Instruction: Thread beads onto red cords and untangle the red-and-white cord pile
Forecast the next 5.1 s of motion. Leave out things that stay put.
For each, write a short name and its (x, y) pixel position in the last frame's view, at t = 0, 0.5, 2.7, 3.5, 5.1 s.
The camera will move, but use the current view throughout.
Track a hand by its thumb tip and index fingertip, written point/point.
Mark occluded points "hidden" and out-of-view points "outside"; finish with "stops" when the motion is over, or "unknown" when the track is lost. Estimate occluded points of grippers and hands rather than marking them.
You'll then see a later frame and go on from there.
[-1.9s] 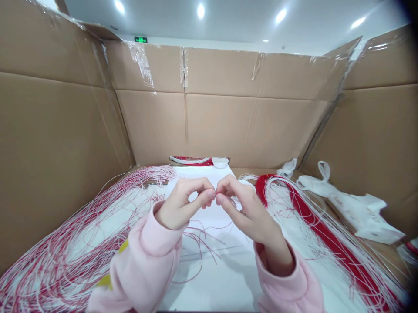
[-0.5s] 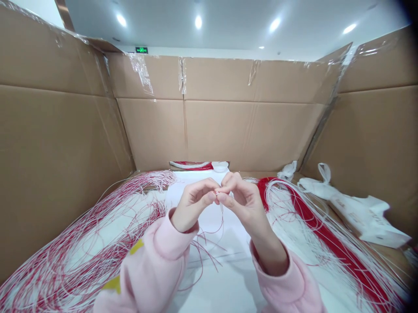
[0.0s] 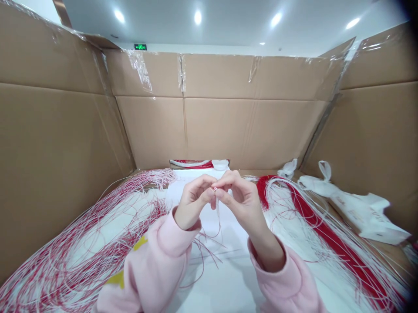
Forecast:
single red-and-white cord: (216, 197) (216, 201) (336, 179) (274, 167) (253, 184)
left hand: (215, 190)/(220, 191) (215, 190)/(218, 196) (237, 215)/(237, 193) (182, 164)/(182, 177) (127, 186)/(129, 188)
right hand: (216, 190)/(215, 192) (217, 192)/(216, 194) (379, 170)/(382, 178) (360, 169)/(366, 171) unknown

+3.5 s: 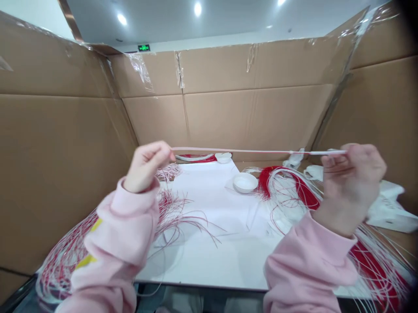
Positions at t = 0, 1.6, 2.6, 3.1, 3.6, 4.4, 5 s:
single red-and-white cord: (255, 151) (239, 168) (231, 174) (233, 180) (76, 183) (119, 165) hidden
left hand: (171, 151)/(173, 163) (129, 172)/(132, 174) (144, 182)/(145, 183) (132, 216)/(138, 207) (17, 251)/(57, 256) (94, 187)/(97, 181) (114, 199)/(119, 197)

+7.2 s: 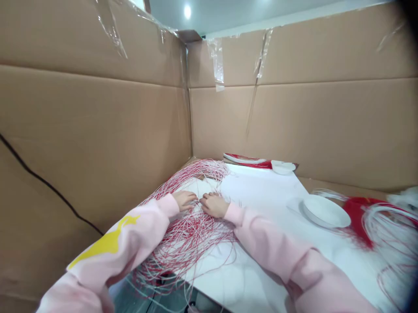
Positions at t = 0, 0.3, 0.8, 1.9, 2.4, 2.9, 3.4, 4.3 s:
bundle of red-and-white cords: (180, 235) (180, 235) (180, 235) (185, 229) (188, 232) (188, 230) (181, 230) (157, 234)
left hand: (194, 207)/(198, 201) (188, 207)/(191, 203) (199, 210)/(203, 208) (192, 187)/(193, 181) (192, 179)/(186, 161) unknown
right hand: (201, 207)/(201, 203) (212, 219)/(207, 211) (215, 182)/(215, 183) (208, 170)/(208, 171) (211, 173)/(210, 175) (212, 173)/(211, 175) (222, 165)/(221, 168) (174, 127)/(165, 133)

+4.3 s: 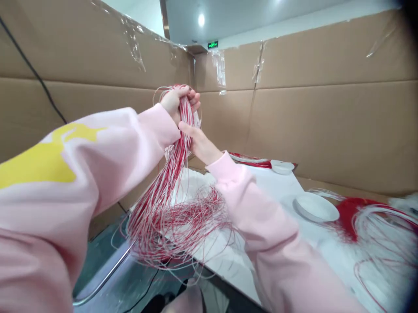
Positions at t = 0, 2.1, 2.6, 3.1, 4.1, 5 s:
bundle of red-and-white cords: (160, 196) (220, 47) (197, 68) (156, 150) (235, 228) (234, 244)
right hand: (173, 122)/(169, 127) (289, 107)/(310, 120) (254, 101)/(251, 112) (204, 193)/(203, 183) (271, 169)/(250, 174) unknown

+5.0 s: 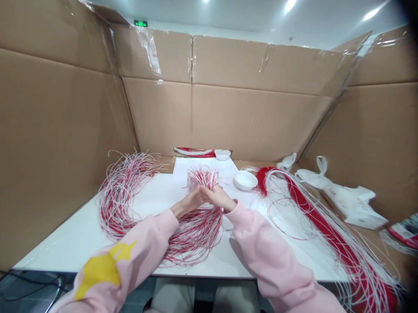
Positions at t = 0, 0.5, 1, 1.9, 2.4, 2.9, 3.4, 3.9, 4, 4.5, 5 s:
bundle of red-and-white cords: (189, 237) (195, 238) (200, 239) (196, 237) (197, 223) (197, 214) (192, 208) (195, 209) stops
left hand: (201, 185)/(213, 191) (221, 189)/(222, 196) (224, 191)/(224, 194) (210, 175)/(212, 179) (209, 162)/(210, 166) (211, 157)/(215, 160) (199, 151)/(205, 157) unknown

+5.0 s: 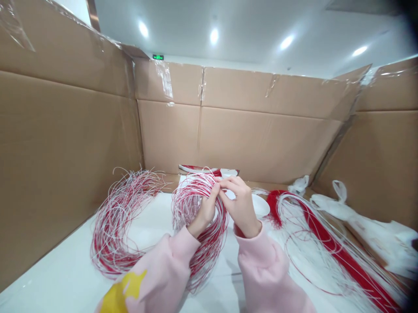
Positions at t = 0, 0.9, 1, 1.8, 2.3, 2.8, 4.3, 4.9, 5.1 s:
bundle of red-and-white cords: (206, 248) (195, 238) (194, 239) (192, 229) (193, 238) (198, 240) (200, 242) (196, 239) (193, 237)
left hand: (218, 183)/(223, 181) (199, 173)/(207, 172) (197, 171)/(206, 172) (218, 180)/(227, 178) (202, 171)/(215, 176) (213, 178)/(219, 177) (216, 178)/(223, 178) (203, 171)/(209, 176) (196, 168)/(199, 172)
right hand: (220, 187)/(216, 189) (215, 201)/(215, 204) (215, 205)/(215, 208) (218, 194)/(216, 197) (219, 203)/(219, 207) (212, 195)/(208, 197) (215, 196)/(216, 200) (218, 197)/(218, 201) (209, 208)/(202, 209)

